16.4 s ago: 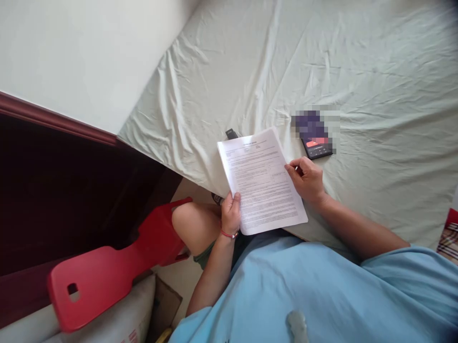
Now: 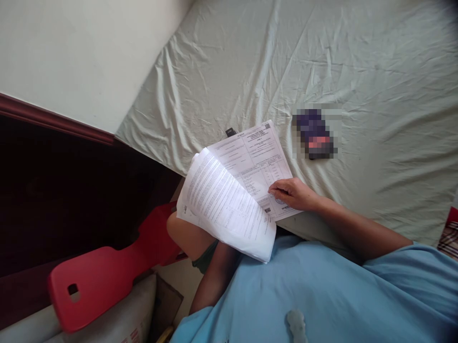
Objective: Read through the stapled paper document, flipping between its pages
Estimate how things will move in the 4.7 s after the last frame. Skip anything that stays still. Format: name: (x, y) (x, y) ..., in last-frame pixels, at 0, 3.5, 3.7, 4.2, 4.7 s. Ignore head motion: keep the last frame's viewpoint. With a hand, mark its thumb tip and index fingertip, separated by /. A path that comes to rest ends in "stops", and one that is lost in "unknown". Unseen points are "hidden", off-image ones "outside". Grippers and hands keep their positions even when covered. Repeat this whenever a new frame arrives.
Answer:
stapled white paper document: (236, 191) (242, 198) (242, 199) (246, 197) (251, 194)
right hand: (272, 192)/(270, 196) (285, 173)/(282, 157) (288, 171)/(284, 165) (294, 170)/(293, 158) (290, 172)/(285, 152)

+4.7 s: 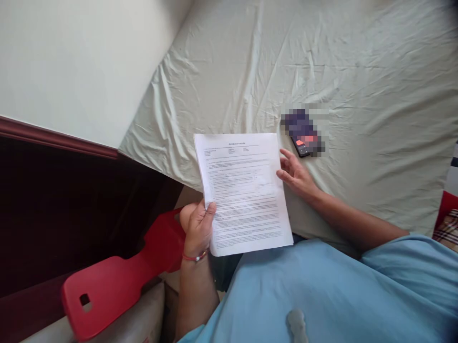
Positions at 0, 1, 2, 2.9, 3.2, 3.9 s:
stapled white paper document: (243, 194) (260, 195) (259, 198) stops
right hand: (277, 171)/(274, 153) (272, 184)/(265, 181) (273, 178)/(267, 180) (273, 182)/(268, 184) (273, 184)/(267, 185) (276, 170)/(269, 169)

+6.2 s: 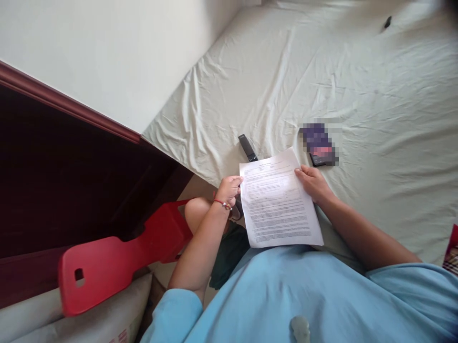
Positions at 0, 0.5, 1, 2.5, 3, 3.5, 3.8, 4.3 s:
stapled white paper document: (278, 200) (278, 203) (278, 199) (267, 198) (269, 194) (272, 189) (266, 178) (265, 171)
left hand: (245, 178)/(245, 182) (250, 176)/(247, 180) (250, 174)/(247, 179) (230, 193)/(229, 201) (237, 194)/(236, 199) (257, 200)/(259, 200) (252, 192)/(254, 192) (244, 186)/(250, 191)
right hand: (291, 169)/(291, 176) (271, 151)/(266, 141) (249, 145)/(248, 141) (281, 172)/(286, 154) (288, 175)/(284, 181) (292, 170)/(292, 180) (294, 170)/(294, 177) (294, 170)/(293, 172)

